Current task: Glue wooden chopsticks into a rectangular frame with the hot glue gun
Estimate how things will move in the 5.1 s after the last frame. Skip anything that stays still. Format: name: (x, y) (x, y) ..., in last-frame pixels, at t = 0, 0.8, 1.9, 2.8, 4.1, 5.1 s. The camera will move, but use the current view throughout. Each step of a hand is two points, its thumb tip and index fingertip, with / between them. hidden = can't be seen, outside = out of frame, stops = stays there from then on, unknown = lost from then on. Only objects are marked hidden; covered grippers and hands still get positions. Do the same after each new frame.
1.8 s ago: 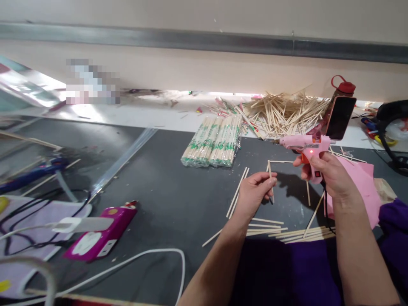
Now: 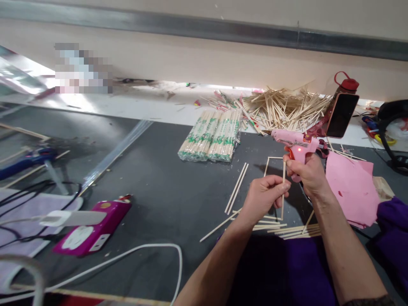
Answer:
pink hot glue gun: (298, 143) (305, 144) (301, 150) (302, 150) (296, 161) (295, 162)
wooden chopstick: (283, 188) (266, 176) (265, 174) (266, 174) (227, 161) (228, 161)
left hand: (290, 184)/(288, 192) (271, 170)/(272, 168) (269, 170)/(271, 169) (269, 170)/(271, 167) (227, 155)/(230, 152) (228, 155)/(230, 153)
right hand: (285, 163)/(282, 156) (292, 164)/(291, 156) (295, 165)/(295, 167) (295, 164)/(296, 168) (291, 178)/(301, 183) (290, 179)/(299, 183)

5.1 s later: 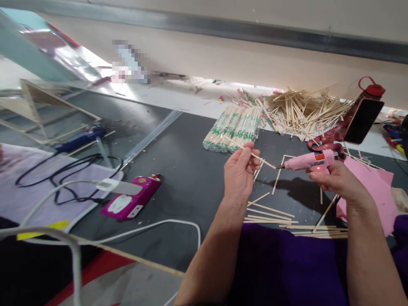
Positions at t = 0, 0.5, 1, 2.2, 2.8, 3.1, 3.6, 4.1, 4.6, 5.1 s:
pink hot glue gun: (314, 161) (313, 161) (312, 160) (319, 160) (352, 145) (362, 162) (380, 178) (393, 182) outside (399, 188)
wooden chopstick: (251, 153) (252, 154) (254, 155) (255, 155) (277, 162) (275, 160) (278, 161) (279, 162) (259, 158) (267, 160)
left hand: (252, 147)/(253, 146) (253, 148)/(255, 146) (255, 148)/(256, 146) (254, 148)/(255, 146) (282, 160)/(281, 157) (279, 158)/(278, 155) (284, 160)/(281, 157) (285, 160)/(282, 157) (255, 147)/(258, 148) (266, 150)/(267, 151)
right hand: (308, 176)/(315, 181) (308, 175)/(316, 182) (307, 175)/(313, 181) (312, 176)/(316, 177) (345, 155)/(343, 160) (359, 167)/(358, 173) (379, 179)/(374, 183) (389, 190)/(388, 186) outside (395, 200)/(390, 194)

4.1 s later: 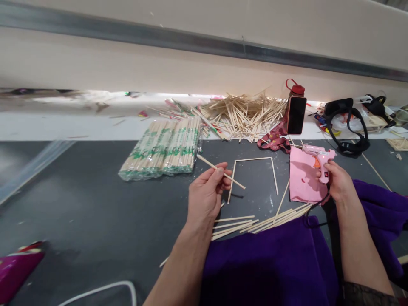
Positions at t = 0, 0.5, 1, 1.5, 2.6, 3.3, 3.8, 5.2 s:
pink hot glue gun: (322, 159) (341, 153) (326, 163) (318, 167) (311, 165) stops
wooden chopstick: (221, 172) (199, 174) (209, 173) (214, 174) (229, 176) (247, 174) (256, 191) (255, 199)
left hand: (226, 168)/(226, 166) (191, 163)/(193, 163) (204, 163)/(207, 164) (211, 165)/(213, 164) (232, 172)/(235, 171) (238, 185)/(241, 177) (221, 208)/(227, 199) (230, 200)/(234, 197)
right hand: (322, 166)/(322, 163) (344, 157)/(333, 158) (327, 173)/(324, 169) (322, 171)/(324, 168) (270, 180)/(266, 181) (251, 175)/(251, 179) (263, 190)/(263, 194) (261, 194)/(262, 198)

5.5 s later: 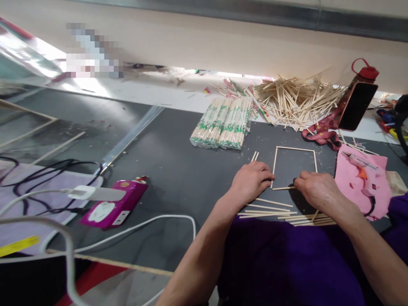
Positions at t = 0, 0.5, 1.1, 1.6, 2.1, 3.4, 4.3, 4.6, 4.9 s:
wooden chopstick: (296, 149) (296, 149) (293, 148) (292, 148) (289, 148) stops
wooden chopstick: (316, 166) (316, 166) (313, 165) (312, 166) (310, 167) stops
left hand: (271, 182)/(274, 180) (271, 182)/(273, 180) (272, 182)/(273, 180) (272, 182)/(273, 180) (272, 181)/(273, 180) (270, 179)/(271, 180) (294, 186)/(292, 188) stops
right hand: (301, 186)/(300, 189) (301, 186)/(299, 188) (300, 183)/(299, 186) (298, 183)/(299, 186) (299, 186)/(300, 189) (299, 186)/(298, 189) (306, 171)/(308, 173) (310, 171)/(310, 172) (310, 171)/(310, 172)

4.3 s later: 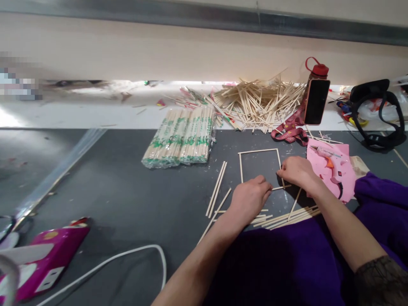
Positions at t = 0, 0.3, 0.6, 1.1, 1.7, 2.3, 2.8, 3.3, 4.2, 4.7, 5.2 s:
wooden chopstick: (280, 167) (283, 166) (283, 167) (284, 165) (283, 166) (283, 165) (284, 166) (284, 166) (284, 167) (289, 184) (289, 184)
left hand: (270, 190)/(269, 192) (269, 189)/(268, 193) (269, 189)/(268, 193) (269, 188)/(267, 193) (269, 189)/(267, 193) (269, 189)/(268, 193) (269, 189)/(268, 193) (269, 189)/(268, 193) (232, 195)/(236, 193) (239, 197)/(242, 197) (240, 196)/(242, 198)
right hand: (281, 171)/(284, 173) (284, 171)/(286, 172) (285, 171)/(286, 171) (285, 168)/(286, 168) (284, 169)/(286, 169) (285, 170)/(286, 170) (285, 170)/(286, 170) (285, 169)/(287, 170) (283, 181)/(281, 177) (257, 192)/(261, 194) (258, 191)/(261, 194)

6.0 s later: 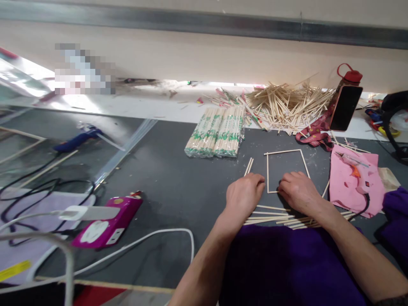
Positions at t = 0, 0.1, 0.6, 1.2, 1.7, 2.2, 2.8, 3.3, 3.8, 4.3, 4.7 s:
left hand: (261, 184)/(264, 183) (265, 177)/(263, 180) (267, 165)/(264, 165) (261, 165)/(262, 167) stops
right hand: (281, 189)/(283, 192) (280, 190)/(282, 193) (281, 151)/(279, 152) (281, 150)/(282, 152) (281, 149)/(281, 151) (281, 149)/(281, 151) (282, 149)/(280, 150) (281, 149)/(280, 151) (282, 149)/(281, 150) (309, 131)/(304, 134) (367, 163)/(369, 169)

